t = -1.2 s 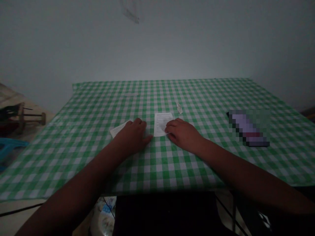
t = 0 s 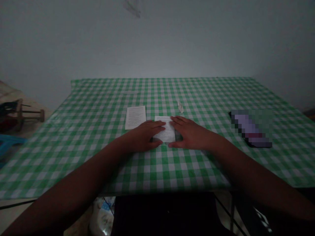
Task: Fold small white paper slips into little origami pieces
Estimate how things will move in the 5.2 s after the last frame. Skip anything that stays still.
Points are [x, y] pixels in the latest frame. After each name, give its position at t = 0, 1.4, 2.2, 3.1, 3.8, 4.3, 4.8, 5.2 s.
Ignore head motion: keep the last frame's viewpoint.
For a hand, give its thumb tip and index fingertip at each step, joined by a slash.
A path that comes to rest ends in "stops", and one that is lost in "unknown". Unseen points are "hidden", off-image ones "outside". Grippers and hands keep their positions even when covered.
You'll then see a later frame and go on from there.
thin white printed paper slip: [165, 129] [168, 139] [165, 128] stops
left hand: [160, 143]/[166, 130] [162, 138]/[166, 136] [164, 144]/[167, 131] [153, 131]/[158, 126] [154, 133]/[159, 128] [150, 122]/[155, 114] [151, 132]/[160, 125] [150, 132]/[159, 125]
right hand: [170, 147]/[169, 123] [173, 133]/[173, 135] [172, 139]/[166, 135] [170, 137]/[163, 130] stops

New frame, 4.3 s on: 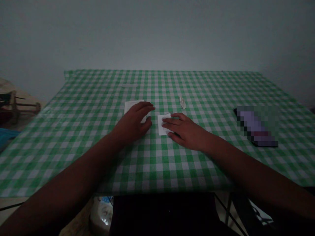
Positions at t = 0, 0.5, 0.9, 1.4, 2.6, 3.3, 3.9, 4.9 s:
left hand: [149, 118]/[155, 109] [150, 129]/[160, 121] [150, 128]/[159, 121] [150, 128]/[159, 121] [157, 126]/[159, 122] [159, 128]/[160, 119] [161, 131]/[161, 123] [162, 132]/[162, 121]
right hand: [169, 134]/[162, 127] [169, 134]/[162, 126] [169, 134]/[162, 126] [169, 134]/[162, 126] [168, 134]/[161, 125] [167, 134]/[160, 126] [166, 135]/[160, 126] [170, 117]/[169, 117]

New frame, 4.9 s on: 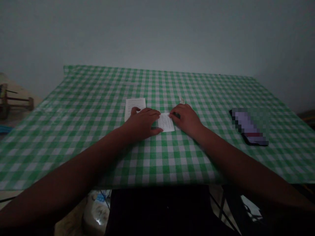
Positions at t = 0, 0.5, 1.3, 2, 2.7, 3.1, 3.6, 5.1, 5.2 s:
left hand: [161, 130]/[161, 119] [161, 129]/[161, 119] [160, 130]/[160, 120] [160, 130]/[160, 119] [160, 130]/[159, 119] [160, 130]/[159, 119] [160, 129]/[160, 118] [162, 131]/[161, 131] [162, 131]/[161, 131]
right hand: [169, 115]/[168, 115] [171, 120]/[168, 116] [170, 134]/[167, 124] [170, 116]/[167, 118] [173, 132]/[166, 116] [171, 136]/[169, 119] [168, 120]/[169, 117] [177, 132]/[173, 134] [177, 133]/[174, 135]

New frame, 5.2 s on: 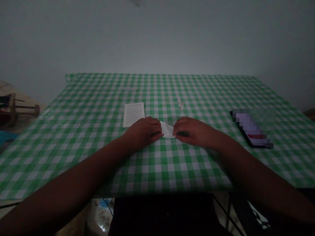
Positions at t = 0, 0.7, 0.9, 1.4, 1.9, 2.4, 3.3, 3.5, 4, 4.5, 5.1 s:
thin white printed paper slip: [167, 130] [165, 132] [165, 132] [165, 131] [165, 131] [169, 128] [171, 132] [172, 133] [171, 134] stops
left hand: [162, 135]/[160, 135] [162, 140]/[158, 138] [163, 140]/[159, 138] [165, 139]/[159, 138] [164, 139]/[161, 137] [162, 135]/[166, 130] [166, 135]/[165, 132] [166, 132]/[166, 131] [165, 132]/[165, 131] [167, 133]/[164, 134] [167, 133]/[165, 135]
right hand: [176, 137]/[174, 139] [170, 135]/[171, 136] [169, 134]/[171, 135] [167, 133]/[171, 133] [167, 133]/[171, 133] [171, 130]/[174, 132] [172, 129]/[175, 128] [172, 129]/[174, 124] [170, 128]/[171, 129] stops

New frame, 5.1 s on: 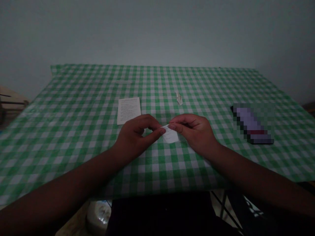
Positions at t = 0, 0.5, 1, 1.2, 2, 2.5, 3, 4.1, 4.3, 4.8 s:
thin white printed paper slip: [170, 134] [169, 132] [169, 130] [165, 129] [166, 143] [171, 131] [166, 138] [167, 134] [165, 125] [166, 128]
left hand: [165, 131]/[162, 133] [166, 129]/[164, 133] [164, 126]/[162, 131] [161, 125]/[158, 130] [165, 135]/[163, 140] [162, 133]/[158, 139] [161, 132]/[161, 134] [165, 133]/[163, 136] [160, 128]/[158, 130] [163, 129]/[160, 129]
right hand: [168, 125]/[169, 124] [170, 123]/[171, 124] [171, 121]/[171, 122] [180, 111]/[179, 113] [165, 133]/[166, 133] [173, 119]/[175, 123] [166, 130]/[165, 132] [167, 130]/[167, 131] [170, 129]/[168, 128] [168, 125]/[168, 119]

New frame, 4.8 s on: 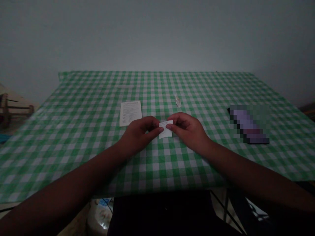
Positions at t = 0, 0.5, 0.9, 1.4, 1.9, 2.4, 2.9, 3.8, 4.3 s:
thin white printed paper slip: [166, 129] [169, 124] [166, 130] [166, 130] [169, 136] [164, 128] [163, 130] stops
left hand: [163, 130]/[160, 130] [161, 133]/[158, 135] [161, 130]/[163, 126] [159, 129]/[160, 130] [161, 139]/[161, 142] [159, 133]/[159, 136] [158, 135]/[162, 135] [162, 139]/[161, 140] [162, 139]/[160, 137]
right hand: [167, 126]/[167, 120] [170, 121]/[174, 119] [165, 129]/[169, 127] [167, 127]/[168, 125] [170, 124]/[170, 128] [170, 131]/[165, 127] [169, 134]/[168, 136] [165, 132]/[164, 133] [165, 132]/[166, 132]

